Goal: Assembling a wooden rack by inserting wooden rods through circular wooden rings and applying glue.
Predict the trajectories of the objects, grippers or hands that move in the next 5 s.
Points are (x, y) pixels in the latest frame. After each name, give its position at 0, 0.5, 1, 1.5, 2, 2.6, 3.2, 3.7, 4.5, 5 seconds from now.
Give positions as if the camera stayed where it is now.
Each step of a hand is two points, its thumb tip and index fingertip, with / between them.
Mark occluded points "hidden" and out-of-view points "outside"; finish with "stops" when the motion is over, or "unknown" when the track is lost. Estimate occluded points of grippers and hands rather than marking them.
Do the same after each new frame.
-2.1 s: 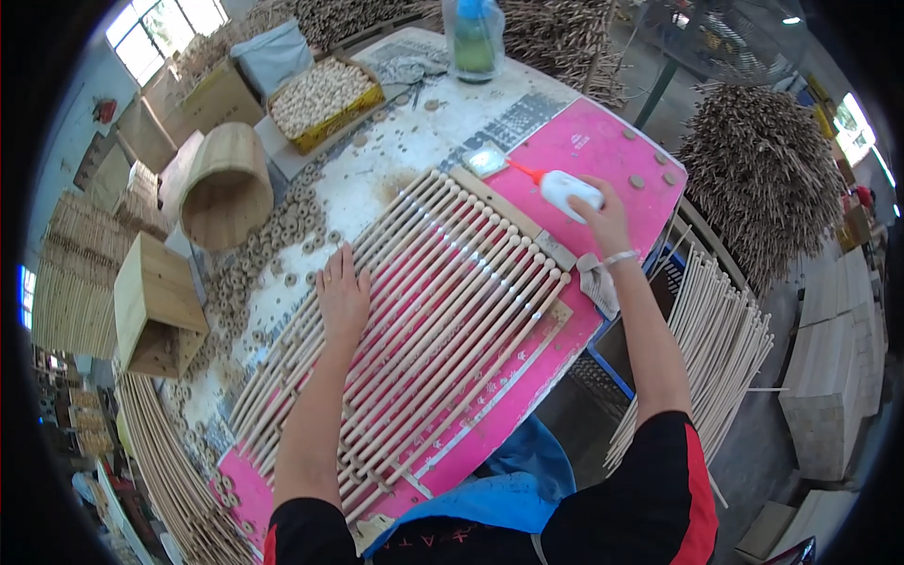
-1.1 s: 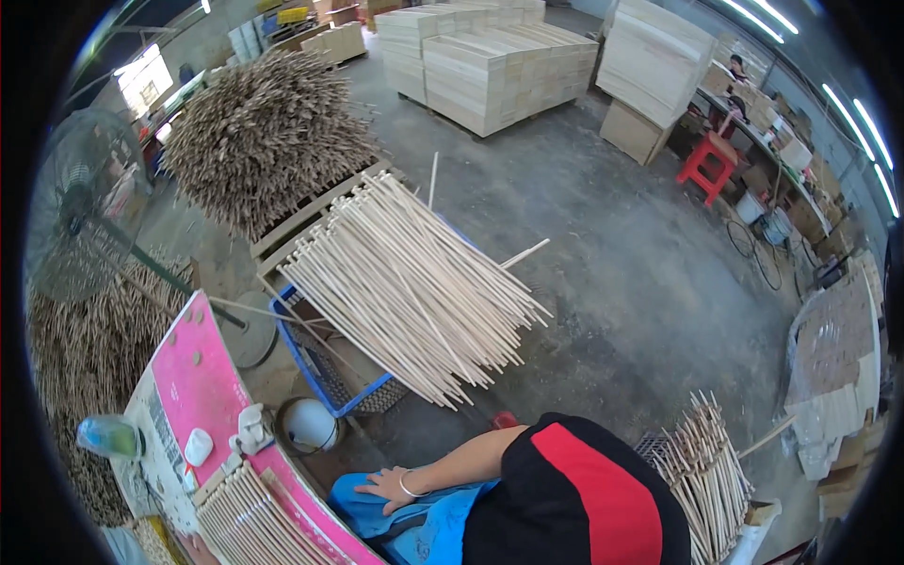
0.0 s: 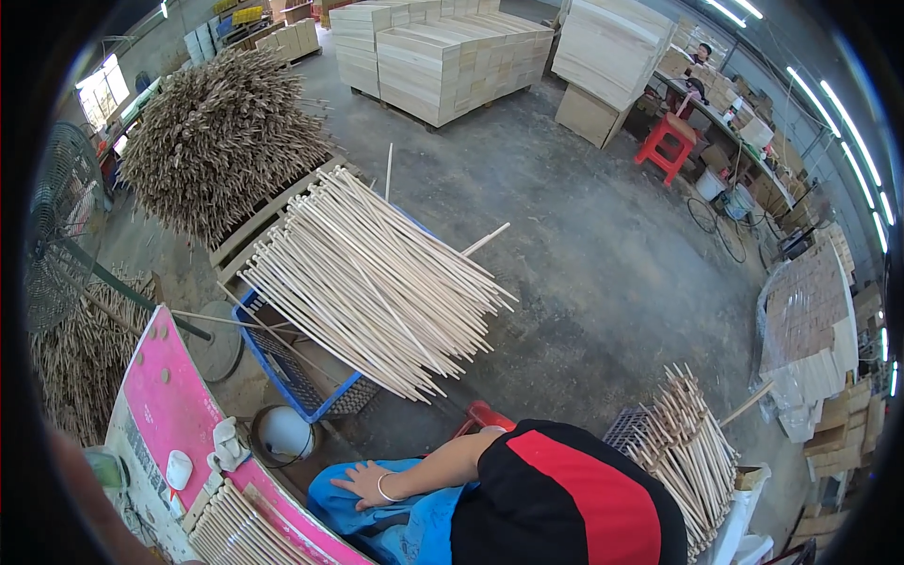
right hand: (362, 512)/(331, 480) (362, 512)/(330, 480) (359, 514)/(330, 482) (354, 513)/(340, 489) (356, 513)/(328, 484) (355, 517)/(330, 490) (442, 463)/(445, 458) (455, 467)/(462, 468) (367, 424)/(366, 426) (335, 476)/(331, 481)

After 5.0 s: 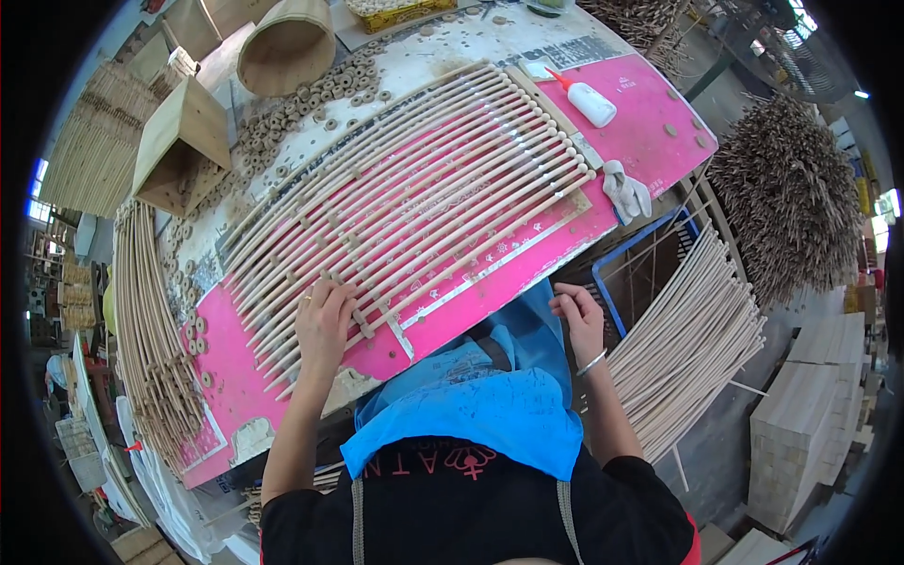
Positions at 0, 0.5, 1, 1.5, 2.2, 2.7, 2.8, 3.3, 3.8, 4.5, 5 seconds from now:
ball-tipped wooden rod with ring: hidden (431, 254) (434, 232) (456, 206) (427, 238) (422, 250) (424, 251) (421, 257) (419, 258) (405, 231) (386, 218)
ball-tipped wooden rod with ring: hidden (440, 230) (440, 230) (440, 230) (440, 230) (440, 230) (440, 230) (440, 230) (440, 230) (440, 230) (451, 194)
left hand: (350, 302)/(348, 290) (354, 297)/(348, 295) (330, 296)/(326, 290) (322, 308)/(319, 285) (367, 291)/(359, 245) (354, 314)/(358, 289) (355, 313)/(359, 289) (355, 312)/(360, 291) (357, 313)/(362, 292) (346, 290)/(348, 271) (343, 268)/(346, 247)
right hand: (563, 295)/(555, 286) (550, 279)/(538, 270) (507, 256)/(494, 245) (445, 197)/(432, 212) (438, 231)/(428, 217) (518, 188)/(502, 184) (517, 195)/(502, 185) (518, 206)/(507, 195) (521, 207)/(512, 207) (482, 207)/(480, 204) (479, 208)/(473, 199)

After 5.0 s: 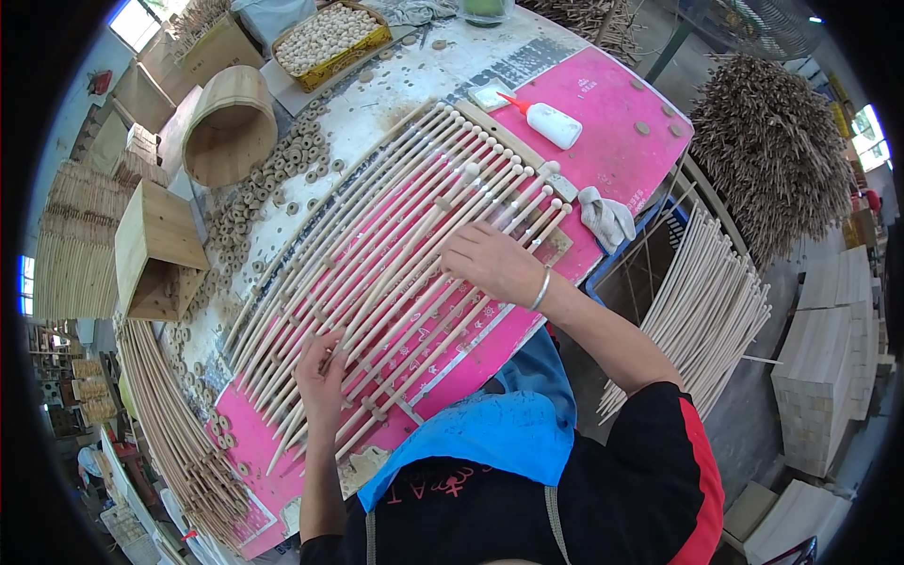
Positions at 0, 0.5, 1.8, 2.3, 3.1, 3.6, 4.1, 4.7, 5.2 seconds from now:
ball-tipped wooden rod with ring: (370, 305) (398, 294) (398, 294) (398, 294) hidden hidden hidden hidden hidden
ball-tipped wooden rod with ring: (427, 282) (472, 338) (457, 319) (466, 305) (426, 362) (426, 372) (422, 374) (422, 369) (373, 338)
left hand: (342, 355)/(340, 335) (392, 319)/(397, 304) (368, 414)/(367, 383) (334, 419)/(332, 409) (414, 385)/(411, 350) (405, 403)/(401, 367) (397, 402)/(400, 379) (399, 394)/(402, 373) (358, 367)/(358, 344)
right hand: (460, 274)/(451, 267) (499, 331)/(487, 324) (495, 304)/(490, 295) (504, 286)/(502, 278) (462, 362)/(460, 348) (476, 321)/(461, 308) (490, 310)/(480, 293) (501, 301)/(490, 295) (457, 279)/(449, 271)

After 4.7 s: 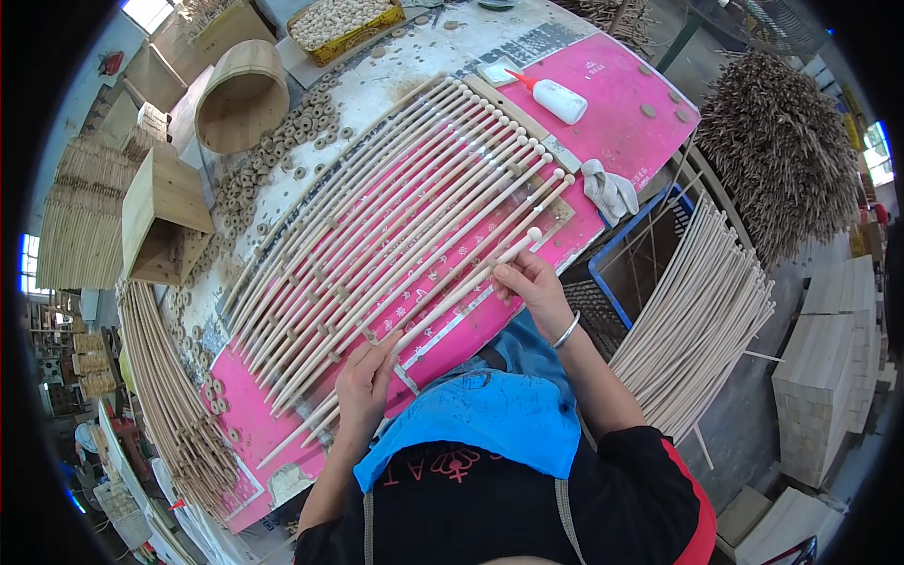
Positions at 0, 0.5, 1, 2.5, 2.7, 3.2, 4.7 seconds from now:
ball-tipped wooden rod with ring: (417, 329) (369, 295) (369, 279) (400, 257) (400, 257) hidden hidden
ball-tipped wooden rod with ring: (417, 268) (417, 268) (445, 278) (479, 267) (474, 269) (426, 307) (413, 325)
left hand: (393, 357)/(396, 335) (353, 327)/(355, 303) (357, 302)/(357, 281) (357, 365)/(360, 338) (323, 382)/(326, 361) (398, 338)/(407, 330) (385, 363)/(385, 339)
right hand: (500, 265)/(490, 261) (458, 245)/(450, 236) (473, 269)/(461, 261) (512, 258)/(506, 251) (507, 261)/(500, 254) (425, 324)/(416, 315) (491, 254)/(479, 241)

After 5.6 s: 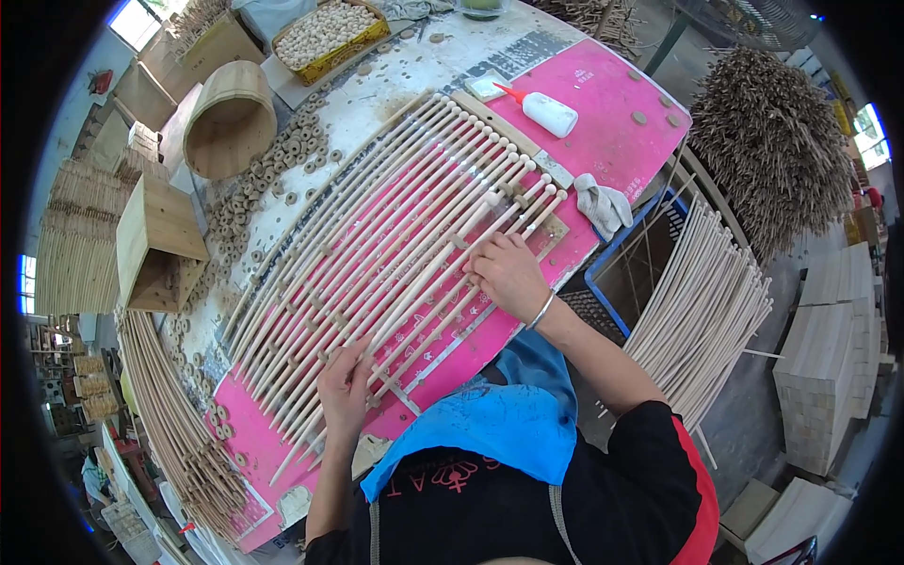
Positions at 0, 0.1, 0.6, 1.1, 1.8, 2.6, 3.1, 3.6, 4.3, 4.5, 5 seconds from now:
ball-tipped wooden rod with ring: (387, 323) (379, 318) (390, 299) (412, 288) (407, 284) (405, 302) hidden hidden hidden hidden hidden
ball-tipped wooden rod with ring: (427, 311) (427, 311) (439, 308) (481, 329) (485, 331) (470, 298) (421, 327) (428, 344) (420, 360) stops
left hand: (367, 362)/(366, 340) (362, 358)/(360, 338) (371, 333)/(371, 313) (432, 303)/(434, 287) (426, 287)/(428, 269) (356, 400)/(355, 373) (412, 360)/(416, 339) (418, 364)/(405, 318) (404, 377)/(413, 359) stops
right hand: (473, 279)/(472, 272) (473, 277)/(472, 271) (482, 285)/(471, 278) (515, 319)/(506, 310) (514, 324)/(507, 315) (516, 279)/(510, 269) (429, 352)/(419, 345) (436, 345)/(419, 324) (495, 281)/(480, 266) (492, 285)/(479, 267) (500, 278)/(489, 276)

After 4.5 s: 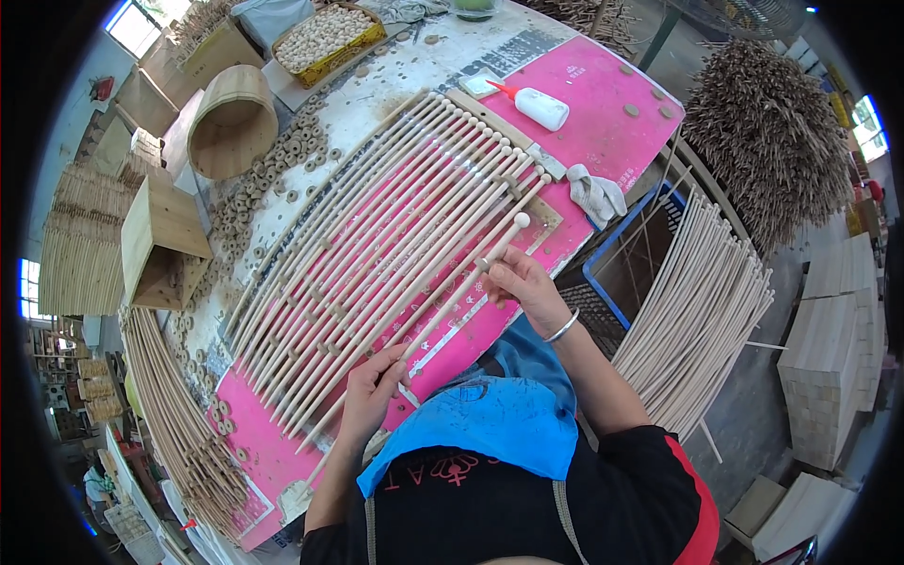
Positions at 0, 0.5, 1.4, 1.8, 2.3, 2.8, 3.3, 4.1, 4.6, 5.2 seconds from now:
ball-tipped wooden rod with ring: (415, 345) (416, 338) (391, 311) (423, 284) (425, 276) (435, 291) stops
ball-tipped wooden rod with ring: (425, 304) (425, 304) (449, 315) (481, 332) (483, 331) (502, 273) (501, 259) (451, 332) (428, 350) (420, 358)
left hand: (402, 364)/(410, 345) (404, 360)/(411, 343) (382, 337)/(386, 318) (449, 292)/(449, 277) (448, 284)/(451, 261) (396, 359)/(403, 332) (337, 348)/(344, 329) (426, 353)/(412, 297) (411, 371)/(394, 324) (393, 396)/(396, 371)
right hand: (487, 272)/(475, 257) (495, 266)/(485, 265) (492, 277)/(488, 271) (506, 323)/(499, 314) (505, 325)/(499, 317) (524, 284)/(528, 276) (541, 269)/(550, 262) (450, 348)/(439, 317) (440, 351)/(432, 337) (472, 321)/(457, 299)

